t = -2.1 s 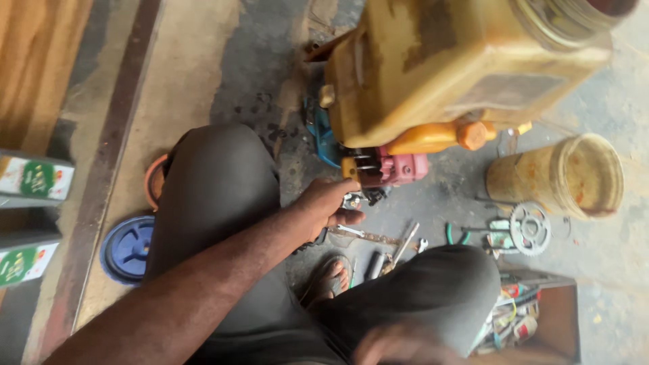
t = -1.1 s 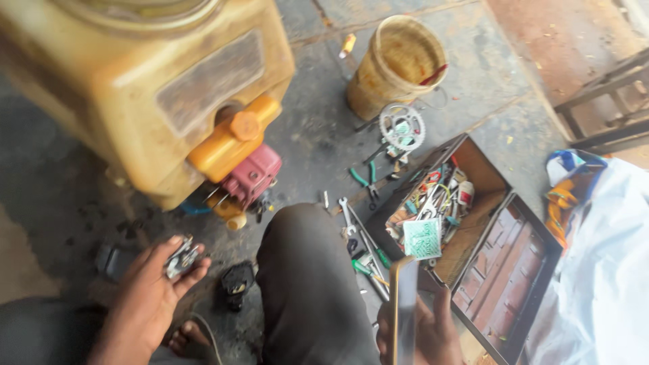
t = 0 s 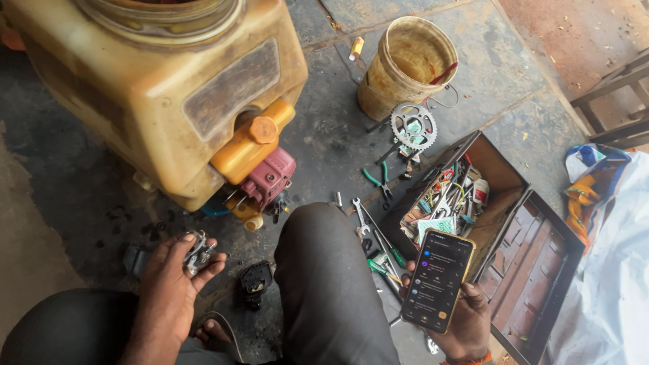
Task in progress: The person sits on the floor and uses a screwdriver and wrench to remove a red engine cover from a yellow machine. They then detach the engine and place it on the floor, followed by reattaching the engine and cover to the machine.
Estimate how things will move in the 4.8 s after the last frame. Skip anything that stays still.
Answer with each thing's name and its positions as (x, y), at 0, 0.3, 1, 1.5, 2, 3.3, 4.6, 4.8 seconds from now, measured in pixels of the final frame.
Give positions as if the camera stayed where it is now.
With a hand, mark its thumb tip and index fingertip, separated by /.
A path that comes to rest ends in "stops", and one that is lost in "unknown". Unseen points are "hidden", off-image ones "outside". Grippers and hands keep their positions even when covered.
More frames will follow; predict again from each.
small metal carburetor: (200, 253) (197, 256) (185, 265) (186, 266) (133, 303) (226, 250) (218, 259) (210, 261)
smartphone with yellow case: (437, 280) (429, 279) (429, 279) (424, 285) stops
green-handled screwdriver: hidden hidden hidden hidden hidden (406, 195) (329, 246) (433, 259)
left hand: (189, 239)/(196, 237) (187, 240)/(194, 237) (175, 249)/(184, 249) (177, 251)/(185, 250) (123, 285)/(132, 288) (208, 239)/(227, 235) (213, 247)/(214, 240) (197, 249)/(207, 247)
right hand: (467, 284)/(424, 254) (442, 266)/(425, 257) (431, 277)/(431, 271) (430, 285)/(429, 283) (360, 315)/(363, 315) (408, 202)/(404, 206) (330, 256)/(332, 247) (422, 262)/(433, 253)

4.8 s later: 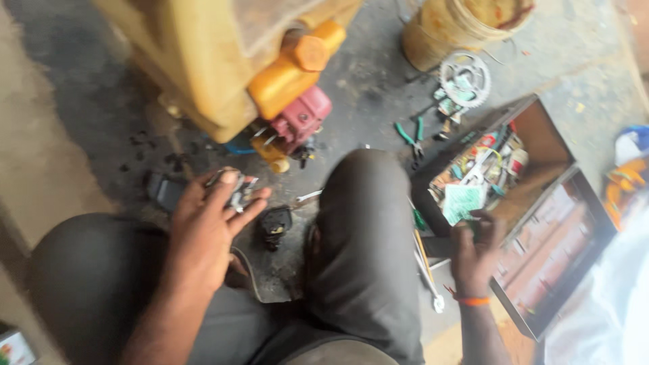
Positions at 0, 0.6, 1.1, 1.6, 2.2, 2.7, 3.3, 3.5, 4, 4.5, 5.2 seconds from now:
small metal carburetor: (239, 193) (235, 192) (240, 191) (240, 187) (239, 182) (237, 182) (242, 180) (239, 179) (237, 181) (238, 178) (234, 170)
green-handled screwdriver: (471, 221) (437, 223) (416, 224) (276, 190) (291, 200) (288, 198) (288, 198) (295, 200) (292, 200) (292, 200) (291, 184)
left hand: (227, 178)/(235, 178) (221, 176)/(228, 177) (226, 176)/(235, 176) (226, 171)/(229, 161) (226, 168)/(240, 162) (231, 169)/(246, 162) (234, 167)/(242, 159) (239, 169)/(240, 156) (250, 182)/(233, 159) (248, 183)/(235, 157) (244, 176)/(232, 151)
right hand: (457, 223)/(471, 215) (447, 279)/(442, 247) (414, 241)/(424, 220) (273, 207)/(272, 173) (287, 214)/(289, 194) (285, 210)/(288, 191) (284, 210)/(287, 191) (287, 205)/(292, 198) (288, 205)/(296, 196) (286, 206)/(295, 194) (283, 193)/(297, 185)

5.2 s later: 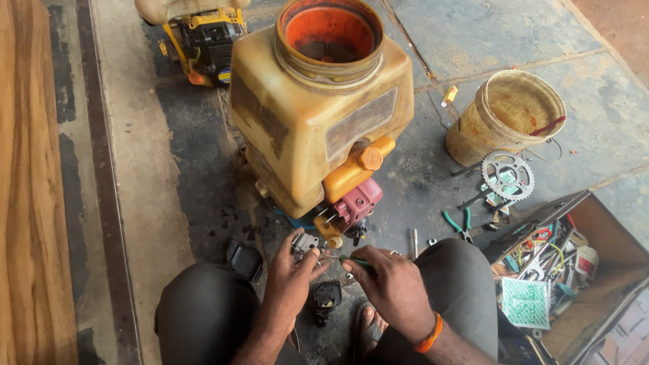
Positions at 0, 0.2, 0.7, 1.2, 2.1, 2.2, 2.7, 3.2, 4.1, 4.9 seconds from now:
small metal carburetor: (306, 245) (307, 245) (315, 251) (316, 251) (321, 257) (322, 257) (321, 257) (321, 259) stops
green-handled screwdriver: (353, 261) (352, 269) (351, 275) (352, 276) (349, 277) (349, 278) (345, 278) (355, 287) (347, 280) (346, 285)
left hand: (314, 250)/(306, 230) (315, 248)/(307, 227) (318, 246)/(317, 231) (320, 248)/(316, 232) (328, 253)/(321, 235) (328, 253)/(321, 236) (327, 253)/(321, 238) (328, 255)/(321, 239) (328, 255)/(320, 242) (328, 259)/(321, 245)
right hand: (346, 267)/(357, 262) (347, 263)/(355, 269) (346, 281)/(350, 273) (346, 283)/(348, 277) (353, 275)/(347, 283) (354, 280)/(350, 283) (344, 284)/(338, 272) (344, 291)/(347, 280) (346, 286)/(348, 277) (352, 278)/(343, 295)

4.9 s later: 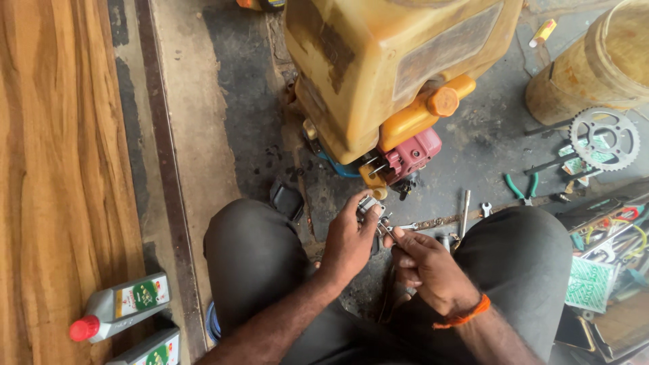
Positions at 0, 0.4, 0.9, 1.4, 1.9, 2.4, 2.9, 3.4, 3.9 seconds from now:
small metal carburetor: (372, 211) (351, 203) (338, 219) (340, 229) (337, 231) stops
green-handled screwdriver: (393, 236) (491, 183) (505, 172) (484, 184) (479, 184) (498, 235) hidden hidden hidden
left hand: (378, 207)/(370, 192) (348, 205)/(351, 183) (347, 209)/(338, 206) (338, 221)/(332, 218) (343, 195)/(327, 196) (323, 117)/(317, 117) (246, 143)/(248, 146) (237, 152)/(245, 160) unknown
right hand: (401, 231)/(389, 247) (492, 191)/(473, 195) (503, 178)/(495, 179) (478, 186)/(482, 186) (469, 194)/(468, 179) (500, 229)/(495, 220) (437, 281)/(441, 277) (500, 286)/(501, 288) (538, 349)/(543, 362)

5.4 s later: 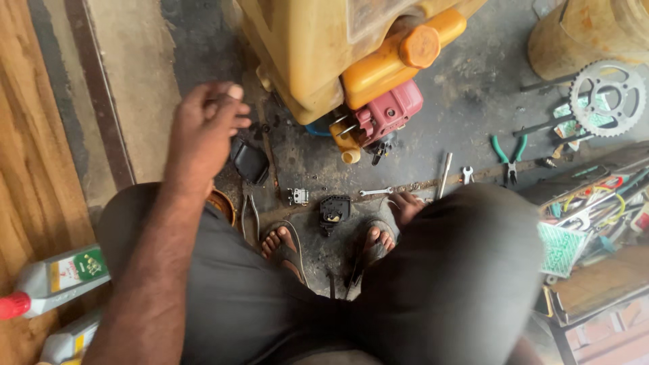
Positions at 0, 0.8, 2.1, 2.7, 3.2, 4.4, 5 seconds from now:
small metal hex key: hidden hidden (410, 106) (409, 107) (445, 88) hidden hidden
left hand: (237, 92)/(237, 90) (288, 88)/(276, 80) (309, 93)/(293, 80) (307, 94)/(296, 81) (305, 101)/(292, 89) (263, 130)/(253, 113) (285, 145)/(267, 127)
right hand: (400, 219)/(404, 214) (406, 204)/(407, 199) (419, 103)/(423, 99) (423, 104)/(422, 105) (465, 94)/(458, 88) (492, 311)/(492, 316) (477, 292)/(472, 307)

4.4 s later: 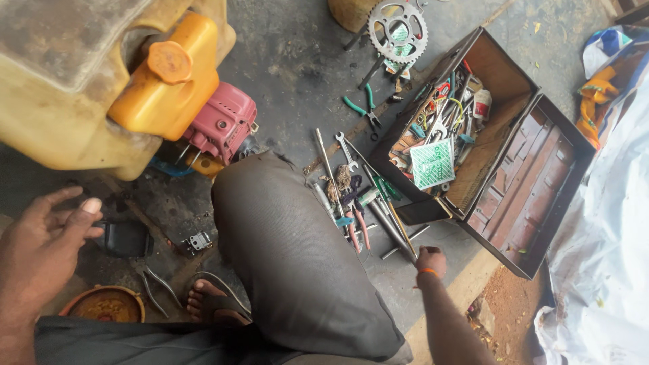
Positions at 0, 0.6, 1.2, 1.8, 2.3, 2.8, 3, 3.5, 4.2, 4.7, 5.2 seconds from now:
long T-handle socket wrench: (380, 195) (379, 190) (390, 207) (409, 201) (391, 74) (228, 69) (234, 71) (231, 68) (235, 59) (233, 57) (250, 48)
left hand: (94, 207)/(78, 193) (119, 210)/(98, 201) (130, 204)/(108, 187) (134, 198)/(112, 177) (205, 137)/(189, 114) (236, 95)/(225, 85) (237, 96)/(230, 89) (233, 91)/(226, 92) (231, 91)/(228, 90) (235, 93)/(229, 89) (236, 92)/(230, 73)
right hand: (417, 236)/(421, 240) (401, 228)/(406, 241) (417, 245)/(421, 244) (464, 218)/(469, 213) (417, 38)/(417, 8) (141, 62)/(115, 26) (149, 54)/(130, 21) (150, 41)/(135, 10) (128, 71)/(147, 16) (123, 64)/(165, 47) (187, 10)/outside

